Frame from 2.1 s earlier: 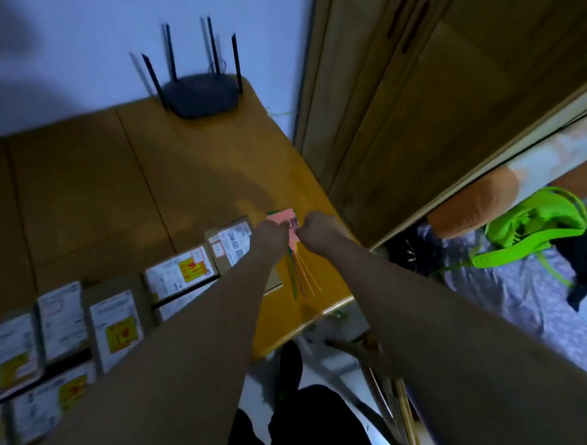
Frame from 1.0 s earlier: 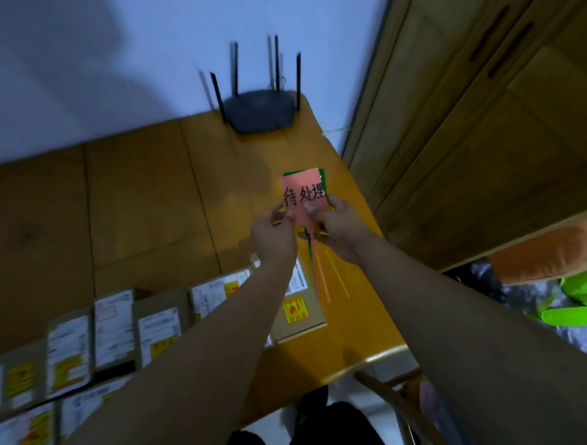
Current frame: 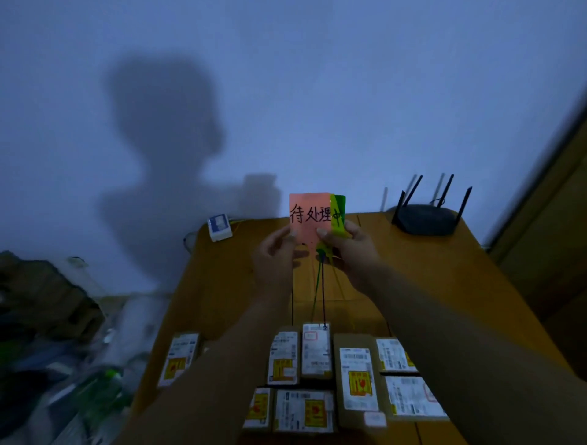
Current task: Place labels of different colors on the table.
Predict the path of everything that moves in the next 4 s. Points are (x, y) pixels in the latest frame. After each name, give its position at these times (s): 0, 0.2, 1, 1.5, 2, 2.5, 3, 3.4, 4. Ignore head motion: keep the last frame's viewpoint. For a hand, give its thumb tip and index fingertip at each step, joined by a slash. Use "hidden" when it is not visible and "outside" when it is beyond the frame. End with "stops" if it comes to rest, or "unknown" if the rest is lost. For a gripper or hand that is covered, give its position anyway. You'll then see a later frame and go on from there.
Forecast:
pink label tag: (310, 216) (294, 224) (202, 258) (202, 268) stops
yellow label tag: (336, 220) (317, 223) (241, 268) (239, 280) (247, 270) (264, 262) (268, 263) (270, 264) (281, 264)
green label tag: (340, 204) (321, 210) (241, 252) (237, 264) (246, 256) (270, 254) (299, 257) (310, 261) (319, 253)
purple label tag: hidden hidden hidden hidden hidden hidden (296, 275) (308, 277) (318, 270)
left hand: (294, 232)/(292, 227) (284, 249)/(281, 245) (183, 266)/(184, 262) (186, 275)/(187, 273) (203, 278)/(199, 268) (255, 271)/(251, 268) (257, 270)/(254, 267) (263, 267)/(258, 266) (279, 278)/(281, 266)
right hand: (318, 233)/(319, 225) (304, 237)/(304, 228) (234, 274)/(236, 270) (230, 282)/(232, 280) (238, 272)/(240, 271) (259, 264)/(263, 264) (304, 263)/(305, 262) (317, 266)/(318, 266) (327, 259)/(326, 257)

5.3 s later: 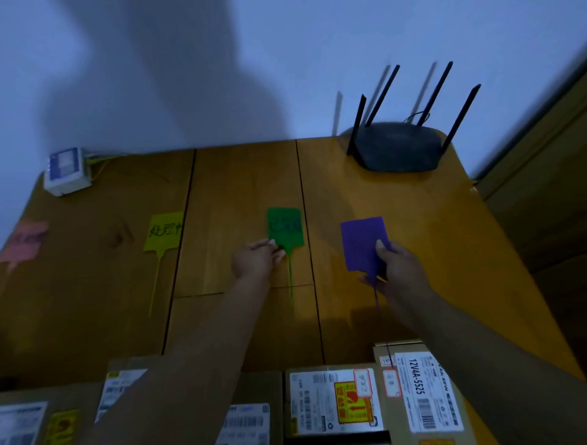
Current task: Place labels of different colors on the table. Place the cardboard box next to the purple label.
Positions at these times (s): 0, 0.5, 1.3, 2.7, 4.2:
purple label tag: (365, 243) (373, 232) (404, 222) (393, 217) (393, 217)
wide cardboard box marked 12V4A-5525: (429, 408) (429, 408) (429, 408) (432, 433) (444, 317)
left hand: (273, 244)/(271, 243) (291, 252)/(292, 234) (398, 228)/(390, 226) (415, 398)/(404, 365) (340, 424)/(298, 346)
right hand: (377, 241)/(369, 239) (384, 232)/(375, 230) (424, 234)/(429, 229) (447, 405)/(444, 381) outside/(570, 285)

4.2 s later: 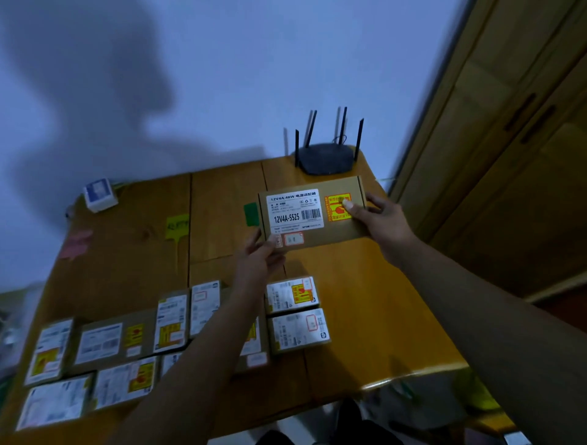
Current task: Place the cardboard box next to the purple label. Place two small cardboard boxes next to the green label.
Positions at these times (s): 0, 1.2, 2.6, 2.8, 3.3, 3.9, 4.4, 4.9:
wide cardboard box marked 12V4A-5525: (314, 213) (369, 218) stops
small box with yellow fragile sticker: (292, 294) (292, 294) (292, 294) (292, 294) (326, 296) (331, 297) (299, 218) (285, 213)
small box with white label and red-outlined sticker: (299, 329) (299, 329) (299, 329) (300, 329) (309, 325) (307, 317) (258, 225) (241, 221)
left hand: (274, 241)/(261, 231) (345, 225)/(340, 222) (282, 296)/(278, 276) (292, 332)/(288, 272) (291, 320)/(320, 287) (303, 324)/(297, 317) (250, 233)/(236, 220) (231, 232)/(216, 213)
right hand: (345, 204)/(355, 196) (391, 211)/(398, 208) (321, 312)/(336, 297) (325, 330)/(343, 313) (323, 303)/(335, 278) (331, 313)/(338, 281) (313, 233)/(317, 205) (301, 227)/(302, 205)

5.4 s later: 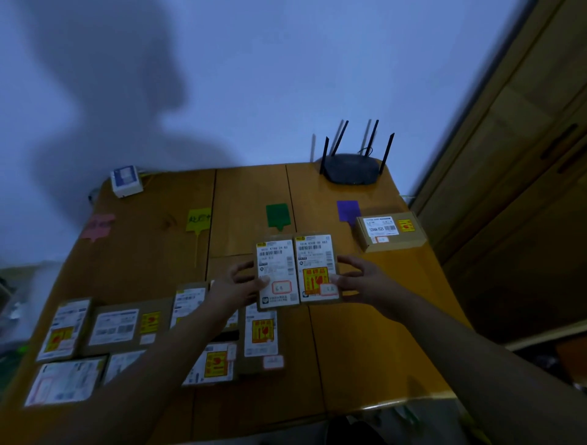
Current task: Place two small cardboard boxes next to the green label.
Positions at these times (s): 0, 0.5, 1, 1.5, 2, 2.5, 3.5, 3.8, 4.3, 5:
small box with yellow fragile sticker: (316, 267) (312, 250) (300, 235) stops
small box with white label and red-outlined sticker: (277, 273) (266, 253) (279, 239) (285, 229) (329, 218) (399, 270) (391, 265) stops
long cardboard box with fragile sticker on white label: (261, 330) (261, 330) (261, 330) (261, 330) (261, 330) (261, 330) (261, 330) (261, 326) (271, 297) (244, 201)
left hand: (267, 280)/(256, 263) (258, 259)/(246, 250) (271, 243)/(260, 237) (276, 234)/(266, 225) (309, 217)/(307, 207) (390, 277)/(389, 269) (298, 268)/(294, 260) (239, 306)/(235, 299) (250, 301)/(247, 294) (226, 216)/(215, 192)
right hand: (330, 280)/(332, 259) (323, 258)/(328, 248) (309, 240)/(308, 237) (301, 218)/(299, 217) (346, 218)/(347, 204) (409, 267)/(404, 260) (308, 277)/(311, 274) (271, 310)/(288, 293) (280, 290)/(290, 285) (264, 198)/(274, 190)

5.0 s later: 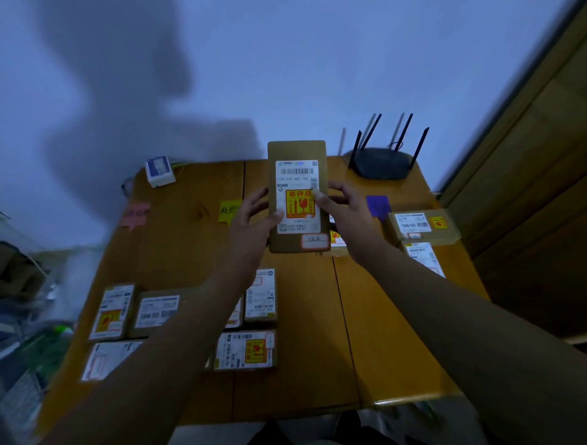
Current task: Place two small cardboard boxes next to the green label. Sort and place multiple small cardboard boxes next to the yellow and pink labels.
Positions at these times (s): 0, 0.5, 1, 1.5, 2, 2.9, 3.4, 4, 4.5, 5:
long cardboard box with fragile sticker on white label: (298, 196) (329, 254) (349, 289) (346, 279) stops
small box with white label and red-outlined sticker: (260, 294) (260, 294) (260, 294) (260, 294) (260, 294) (270, 289) (266, 252) (250, 203) (248, 209) (279, 236)
small box with yellow fragile sticker: (234, 313) (234, 313) (234, 313) (234, 313) (234, 313) (238, 284) (222, 246) (207, 213) (205, 214) (239, 239)
left hand: (281, 210)/(269, 187) (315, 259)/(302, 240) (337, 296)/(326, 278) (339, 286)/(322, 271) (251, 275)/(247, 263) (229, 289)/(227, 271) (217, 251)/(208, 234) (201, 219)/(191, 207) (198, 220)/(189, 202) (235, 245)/(227, 225)
right hand: (317, 194)/(323, 185) (344, 245)/(348, 242) (360, 281)/(363, 279) (356, 274)/(360, 270) (291, 267)/(292, 257) (258, 296)/(275, 280) (271, 257)/(283, 235) (239, 233)/(268, 205) (261, 228)/(260, 219) (283, 256)/(294, 240)

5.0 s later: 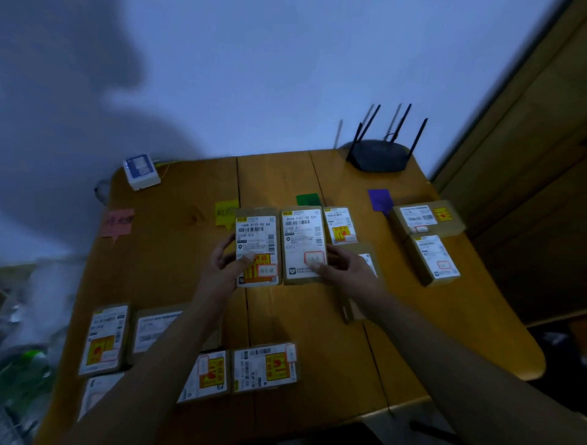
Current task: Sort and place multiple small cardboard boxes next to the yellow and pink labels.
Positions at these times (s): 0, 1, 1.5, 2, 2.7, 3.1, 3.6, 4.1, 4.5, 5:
small box with white label and red-outlined sticker: (304, 243) (397, 274) stops
small box with yellow fragile sticker: (257, 249) (378, 246) (365, 236) (239, 241) (101, 238) (92, 248) (85, 248) stops
small box with yellow fragile sticker: (104, 339) (104, 339) (104, 339) (104, 339) (104, 339) (104, 339) (105, 336) (84, 279) (129, 227) (150, 244)
left hand: (253, 255)/(240, 233) (358, 258)/(338, 243) (343, 246)/(321, 234) (221, 257)/(218, 253) (111, 251)/(113, 248) (106, 258)/(102, 256) (105, 330)/(105, 325) (78, 278)/(75, 266) (111, 231)/(112, 220) (127, 249)/(129, 240)
right hand: (310, 266)/(316, 245) (403, 283)/(401, 281) (373, 242)/(375, 223) (252, 245)/(257, 227) (140, 246)/(146, 239) (131, 257)/(147, 246) (109, 313)/(130, 302) (95, 268)/(115, 246) (146, 218)/(162, 193) (159, 247)/(178, 237)

